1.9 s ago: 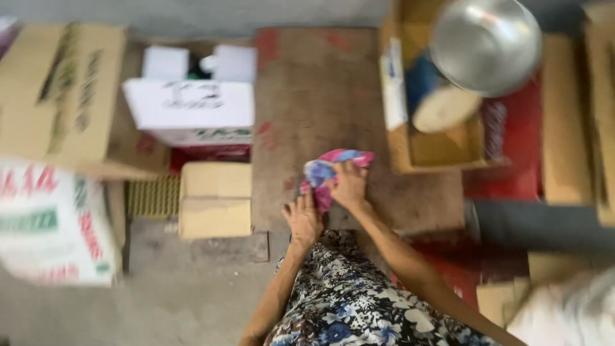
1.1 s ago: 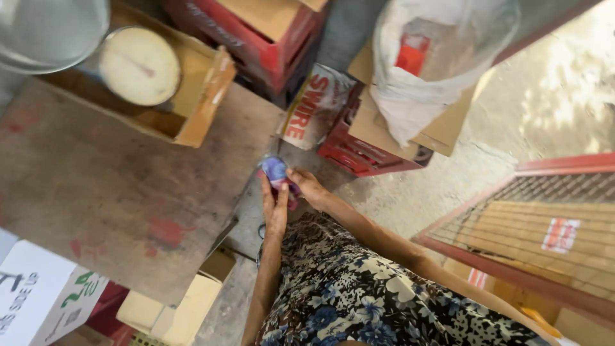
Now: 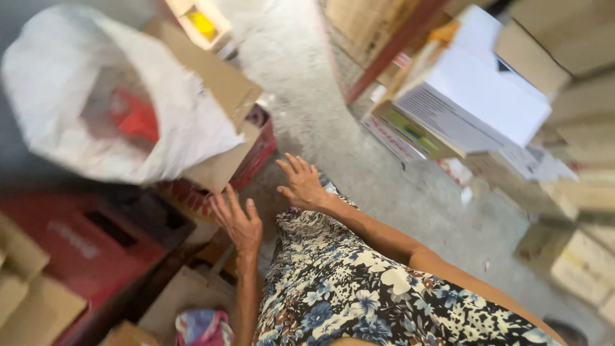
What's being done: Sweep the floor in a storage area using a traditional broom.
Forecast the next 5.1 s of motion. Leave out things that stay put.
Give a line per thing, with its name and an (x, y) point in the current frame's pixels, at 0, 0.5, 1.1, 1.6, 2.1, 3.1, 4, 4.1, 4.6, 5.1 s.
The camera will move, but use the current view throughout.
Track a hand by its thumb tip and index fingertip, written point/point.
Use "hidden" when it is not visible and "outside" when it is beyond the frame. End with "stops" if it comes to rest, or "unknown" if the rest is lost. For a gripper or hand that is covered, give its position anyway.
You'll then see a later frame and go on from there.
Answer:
left hand: (248, 199)/(227, 184) (357, 155)/(348, 131) (399, 109)/(388, 85) (328, 58)/(312, 30) outside outside outside outside outside outside
right hand: (279, 190)/(280, 160) (376, 142)/(394, 122) (445, 7)/outside (358, 41)/(360, 12) outside outside outside outside outside outside

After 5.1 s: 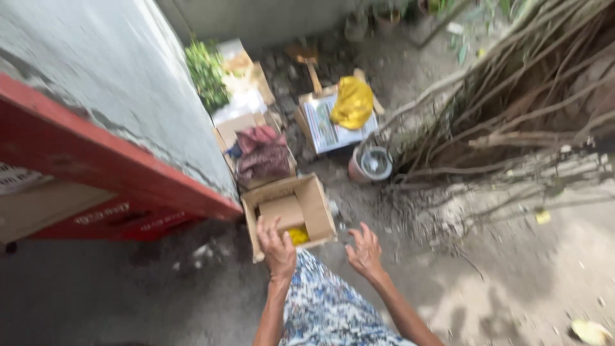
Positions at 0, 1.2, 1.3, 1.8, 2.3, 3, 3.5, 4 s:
traditional grass broom: (311, 69) (311, 69) (311, 69) (310, 68) (300, 78) (258, 233) outside (128, 337)
left hand: (285, 231)/(277, 216) (142, 111)/(132, 105) unknown
right hand: (347, 249)/(349, 232) (318, 122)/(322, 114) (323, 116)/(328, 113) (317, 101)/(327, 96) (308, 83)/(309, 85) (246, 288)/(244, 303) outside outside

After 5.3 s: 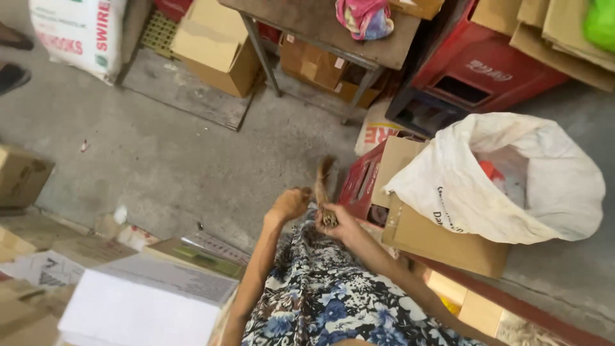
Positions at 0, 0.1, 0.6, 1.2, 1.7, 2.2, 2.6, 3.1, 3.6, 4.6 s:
traditional grass broom: (323, 190) (322, 182) (287, 142) (277, 95) (329, 136) (340, 117) (332, 113) (340, 137) (371, 121) (350, 128)
left hand: (310, 205)/(307, 199) (292, 198)/(293, 191) (246, 170)/(252, 168) (292, 40)/(306, 32) (304, 36)/(313, 28) (304, 35)/(312, 29) (306, 35)/(313, 29) (298, 67)/(303, 66) (330, 146)/(331, 154) (330, 159)/(327, 168)
right hand: (321, 206)/(317, 204) (316, 199)/(312, 202) (299, 182)/(293, 183) (261, 134)/(261, 136) (303, 179)/(302, 179) (323, 151)/(322, 148) (295, 144)/(301, 148) (304, 164)/(308, 165) (329, 146)/(341, 146) (332, 165)/(330, 160)

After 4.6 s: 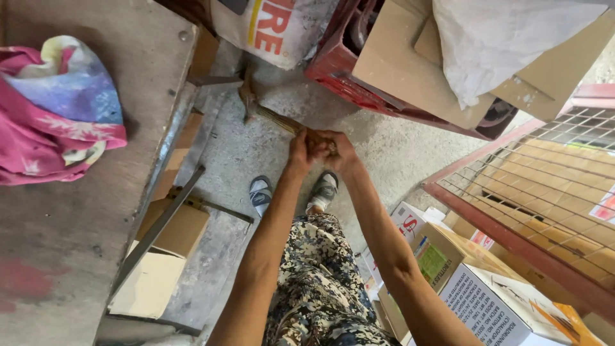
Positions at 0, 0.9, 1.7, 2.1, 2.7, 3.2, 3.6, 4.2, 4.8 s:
traditional grass broom: (276, 118) (266, 150) (221, 181) (229, 244) (239, 220) (216, 256) (268, 242) (303, 229) (307, 159)
left hand: (303, 129)/(317, 136) (294, 186)/(285, 175) (228, 215)/(235, 205) (243, 279)/(262, 271) (267, 249)/(262, 240) (245, 256)/(250, 251) (274, 283)/(277, 269) (303, 251)/(304, 240) (308, 190)/(311, 189)
right hand: (320, 135)/(311, 136) (304, 187)/(298, 197) (239, 211)/(236, 199) (259, 272)/(250, 257) (266, 252)/(263, 252) (249, 260)/(246, 262) (277, 289)/(282, 273) (306, 261)/(303, 255) (313, 191)/(312, 188)

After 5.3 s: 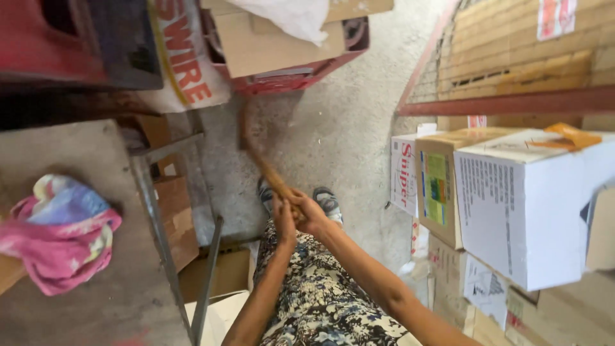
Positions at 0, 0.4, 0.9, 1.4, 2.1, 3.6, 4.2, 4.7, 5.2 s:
traditional grass broom: (264, 166) (310, 147) (312, 185) (380, 159) (365, 184) (330, 304) (355, 260) (333, 249) (333, 304)
left hand: (287, 199)/(277, 188) (315, 179)/(320, 179) (319, 210)/(325, 218) (353, 220)/(356, 209) (316, 165)/(316, 163) (328, 240)/(326, 240) (322, 250)/(319, 248) (312, 250)/(306, 244) (329, 297)/(320, 296)
right hand: (291, 196)/(288, 187) (318, 178)/(315, 172) (326, 213)/(323, 203) (370, 220)/(372, 212) (342, 194)/(342, 193) (312, 297)/(311, 301) (309, 280)/(318, 280) (312, 258)/(309, 255) (313, 286)/(309, 283)

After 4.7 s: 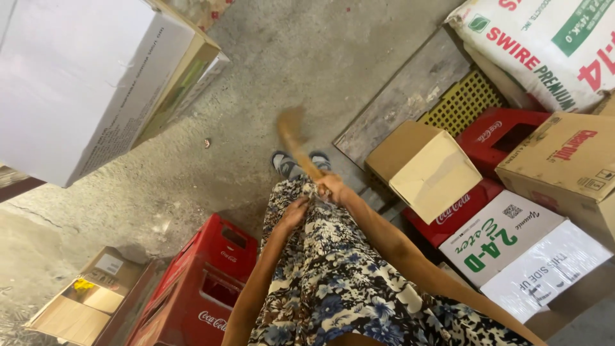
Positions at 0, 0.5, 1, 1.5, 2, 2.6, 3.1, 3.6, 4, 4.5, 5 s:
traditional grass broom: (301, 154) (352, 121) (281, 128) (354, 72) (320, 60) (330, 23) (300, 63) outside outside outside (297, 27)
crumpled white scrap: outside outside outside outside outside outside outside outside outside outside (267, 46)
left hand: (307, 200)/(309, 195) (341, 155)/(347, 153) (324, 162)/(317, 158) (341, 102)/(339, 101) (356, 108)/(338, 108) (327, 77)/(332, 78) (351, 94)/(359, 94) (400, 25)/(391, 24) (373, 23)/(377, 29) outside (344, 44)/(357, 36)
right hand: (317, 182)/(319, 170) (345, 154)/(346, 148) (322, 169)/(325, 157) (348, 96)/(349, 94) (357, 113)/(352, 104) (332, 68)/(336, 55) (356, 108)/(349, 94) outside (383, 20)/(380, 6) outside (352, 39)/(340, 25)

